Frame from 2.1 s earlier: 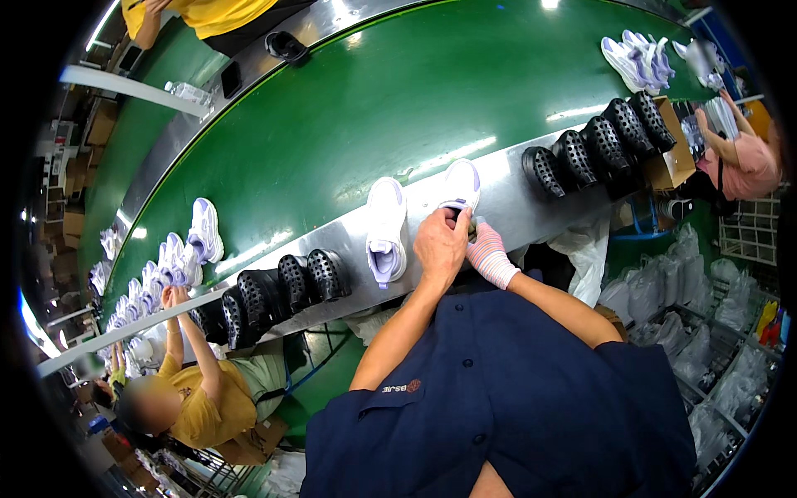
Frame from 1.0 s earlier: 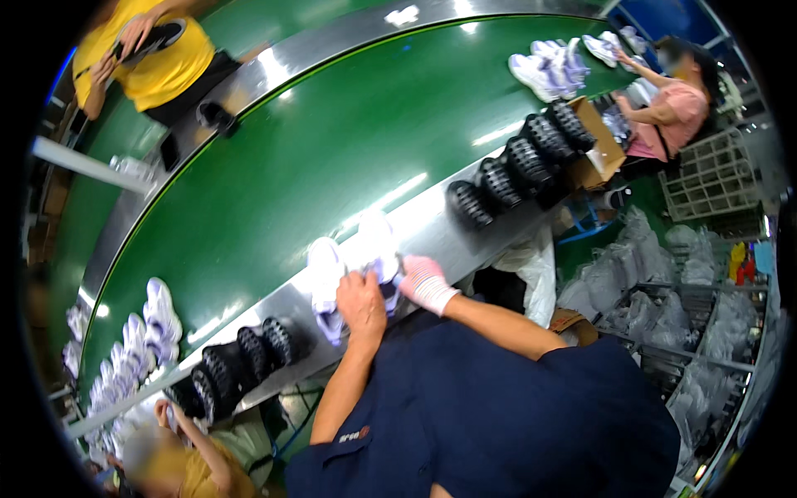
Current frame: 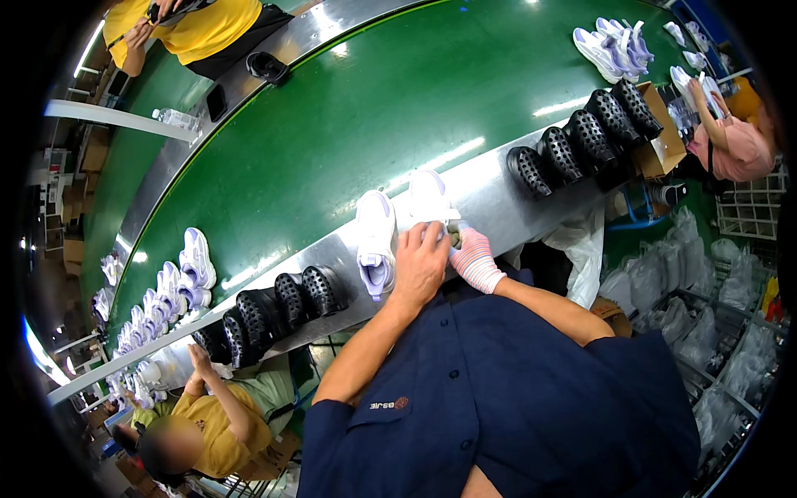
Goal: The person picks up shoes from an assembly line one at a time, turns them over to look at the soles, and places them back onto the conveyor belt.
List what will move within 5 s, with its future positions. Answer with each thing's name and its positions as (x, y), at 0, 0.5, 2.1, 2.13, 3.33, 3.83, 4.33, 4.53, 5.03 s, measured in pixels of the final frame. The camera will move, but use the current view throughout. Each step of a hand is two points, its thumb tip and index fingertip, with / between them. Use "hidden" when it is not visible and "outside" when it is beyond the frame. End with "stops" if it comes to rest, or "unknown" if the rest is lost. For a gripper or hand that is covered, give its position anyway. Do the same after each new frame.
white and lilac sneaker: (430, 208) (422, 215) (429, 227) (429, 227) (434, 226) (435, 226) (436, 225) stops
left hand: (443, 251)/(440, 242) (429, 244)/(419, 253) (418, 249)/(423, 254) (418, 249)/(422, 255) (423, 247)/(421, 254) (424, 243)/(424, 251) stops
right hand: (441, 241)/(449, 234) (439, 243)/(437, 237) (435, 246)/(445, 246) (435, 246)/(445, 246) (435, 248)/(441, 251) (438, 237)/(445, 244) (440, 246)/(447, 246) (441, 245)/(448, 242) (453, 239)/(461, 235)

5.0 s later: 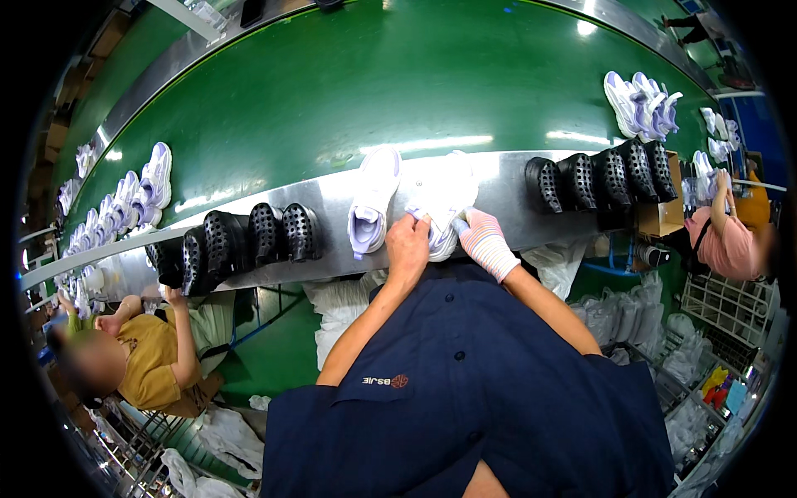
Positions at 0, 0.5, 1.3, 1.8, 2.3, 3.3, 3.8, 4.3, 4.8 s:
white and lilac sneaker: (446, 202) (442, 201) (453, 196) (447, 181) (447, 181) (387, 106) (362, 91) stops
white and lilac sneaker: (374, 199) (374, 199) (374, 199) (382, 203) (380, 199) (341, 105) (317, 99) stops
white and lilac strap sneaker: (620, 103) (620, 103) (620, 103) (620, 103) (620, 103) (620, 103) (620, 103) (609, 106) (485, 83)
white and lilac strap sneaker: (636, 108) (636, 108) (636, 108) (636, 108) (636, 108) (636, 108) (636, 108) (628, 110) (522, 89)
left hand: (424, 218)/(420, 224) (423, 222)/(428, 228) (425, 233)/(421, 223) (380, 226)/(372, 213) (391, 231)/(383, 223) (385, 147)/(378, 129) (371, 182)/(367, 172) (367, 271)/(363, 266) (461, 166)/(442, 134)
right hand: (452, 222)/(459, 221) (449, 221)/(462, 222) (464, 221)/(475, 217) (429, 228)/(445, 219) (410, 222)/(421, 221) (478, 231)/(480, 219) (611, 109)/(615, 113) (625, 124)/(629, 123) (514, 101)/(520, 100)

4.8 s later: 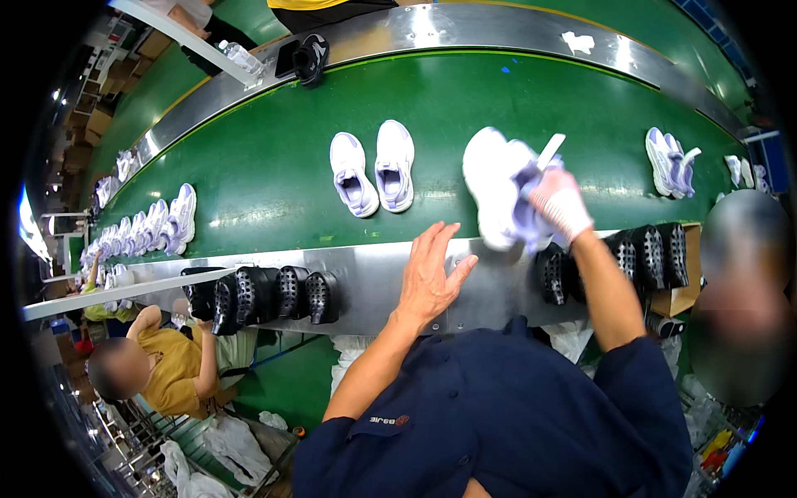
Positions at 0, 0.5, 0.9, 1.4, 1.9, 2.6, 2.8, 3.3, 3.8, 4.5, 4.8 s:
white and lilac strap sneaker: (492, 187) (413, 276) stops
white and lilac strap sneaker: (529, 193) (458, 273) (458, 273) (458, 273) (454, 271) (477, 261) (477, 258) (474, 261) (478, 283) stops
black perforated shoe insert: hidden (589, 275) (589, 275) (489, 350) (468, 309) (480, 275) stops
left hand: (465, 262)/(451, 230) (394, 299)/(385, 275) (472, 315)/(479, 310) (490, 339)/(493, 312) (458, 280)/(464, 254) (470, 283)/(461, 239) (469, 278)/(460, 244) (470, 275)/(461, 247) (478, 247)/(467, 258) (479, 271)/(471, 268) (477, 240)/(468, 251)
right hand: (529, 190)/(538, 185) (517, 311)/(528, 299) (579, 297)/(603, 290) (496, 371)/(512, 352) (473, 328)/(495, 325) (479, 285)/(497, 276) (477, 282)/(493, 276) (483, 279)/(493, 277) stops

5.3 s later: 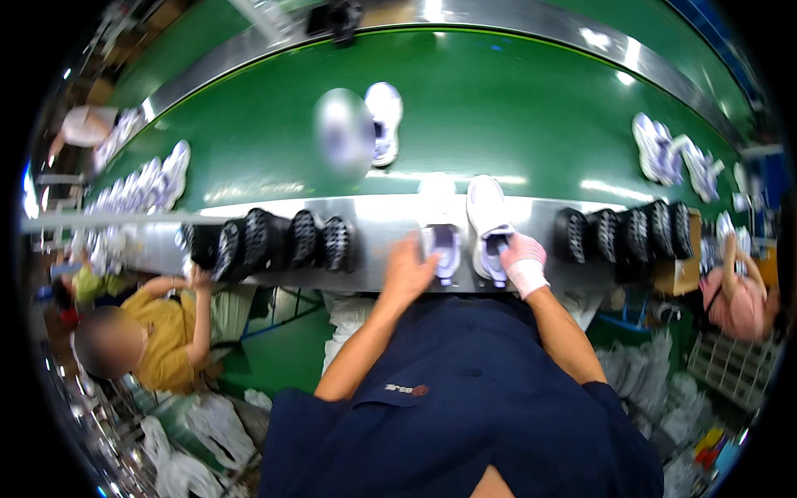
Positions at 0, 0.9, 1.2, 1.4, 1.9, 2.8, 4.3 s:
white and lilac strap sneaker: (438, 227) (434, 212) (434, 212) (434, 212) (442, 211) (445, 214) (428, 221)
black perforated shoe insert: hidden (390, 222) (424, 281) (429, 273) (462, 250) (450, 230) hidden
left hand: (436, 254)/(418, 234) (394, 269)/(369, 255) (420, 234)/(423, 227) (418, 229)/(420, 232) (451, 221)/(451, 212) (441, 251)/(427, 218) (422, 247)/(422, 231)
right hand: (507, 247)/(509, 244) (412, 237)/(409, 230) (419, 287)/(417, 274) (427, 294)/(448, 271) (473, 265)/(490, 261) (457, 244)/(467, 235) (443, 240)/(453, 238)

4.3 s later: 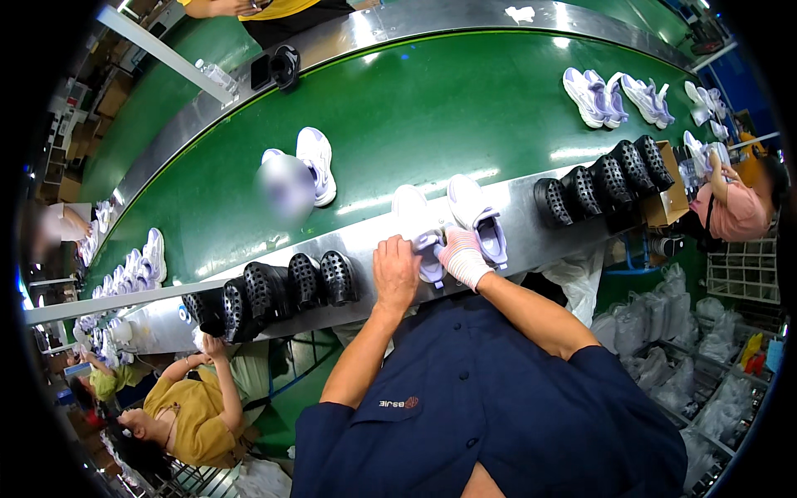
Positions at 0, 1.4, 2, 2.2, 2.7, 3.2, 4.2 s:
white and lilac strap sneaker: (418, 232) (376, 133) (383, 135) stops
white and lilac strap sneaker: (477, 220) (411, 135) (368, 35) stops
white and lilac strap sneaker: (582, 97) (582, 97) (562, 92) (521, 84) (440, 220) (464, 217) (464, 217)
white and lilac strap sneaker: (605, 98) (605, 98) (584, 95) (554, 83) (476, 197) (492, 194) (492, 194)
black perforated shoe insert: hidden hidden hidden hidden (586, 193) (586, 195) (509, 263)
left hand: (420, 258)/(416, 242) (411, 179)/(407, 157) (390, 264)/(385, 257) (446, 209)/(440, 194) (429, 249)/(415, 229) (446, 248)/(447, 239) (488, 230)/(497, 229)
right hand: (437, 245)/(446, 241) (556, 114)/(563, 120) (573, 97)/(577, 99) (539, 92)/(543, 96) (450, 244)/(454, 235) (587, 217)/(603, 207) (534, 255)/(519, 275)

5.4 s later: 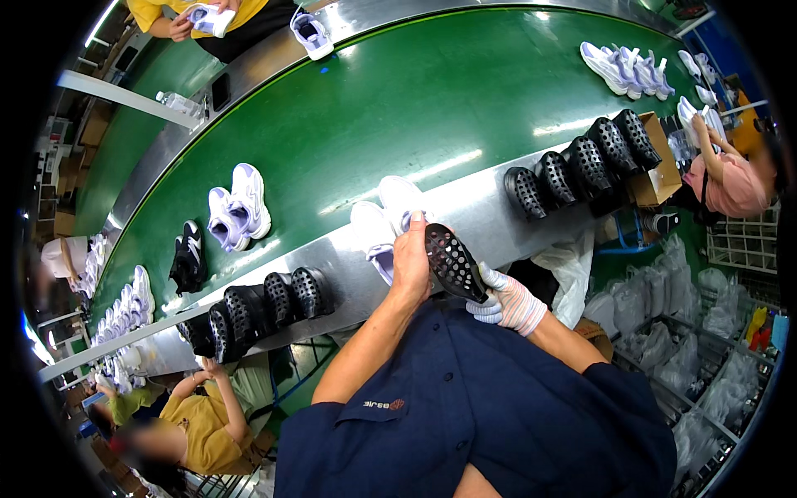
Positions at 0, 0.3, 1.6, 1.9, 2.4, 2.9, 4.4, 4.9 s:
white and lilac strap sneaker: (375, 240) (375, 240) (395, 230) (381, 232) (381, 232) (381, 232) (392, 229) (388, 238)
white and lilac strap sneaker: (403, 205) (413, 221) (444, 216) stops
black perforated shoe insert: (453, 263) (444, 262) (454, 221) hidden hidden hidden hidden hidden
black perforated shoe insert: hidden hidden (278, 297) (278, 297) (371, 266) (404, 262) (400, 237) (407, 238)
left hand: (415, 214)/(437, 228) (408, 213)/(397, 205) (413, 251)/(393, 237) (305, 305)/(286, 307) (360, 295)/(360, 288) (383, 284)/(402, 281) (386, 207)/(385, 212) (398, 224)/(402, 220)
right hand: (483, 260)/(467, 288) (462, 261)/(468, 284) (451, 230)/(467, 224) (461, 243)/(467, 239) (373, 273)/(370, 260) (393, 289)/(411, 241) (425, 253)/(428, 248) (422, 250)/(424, 242)

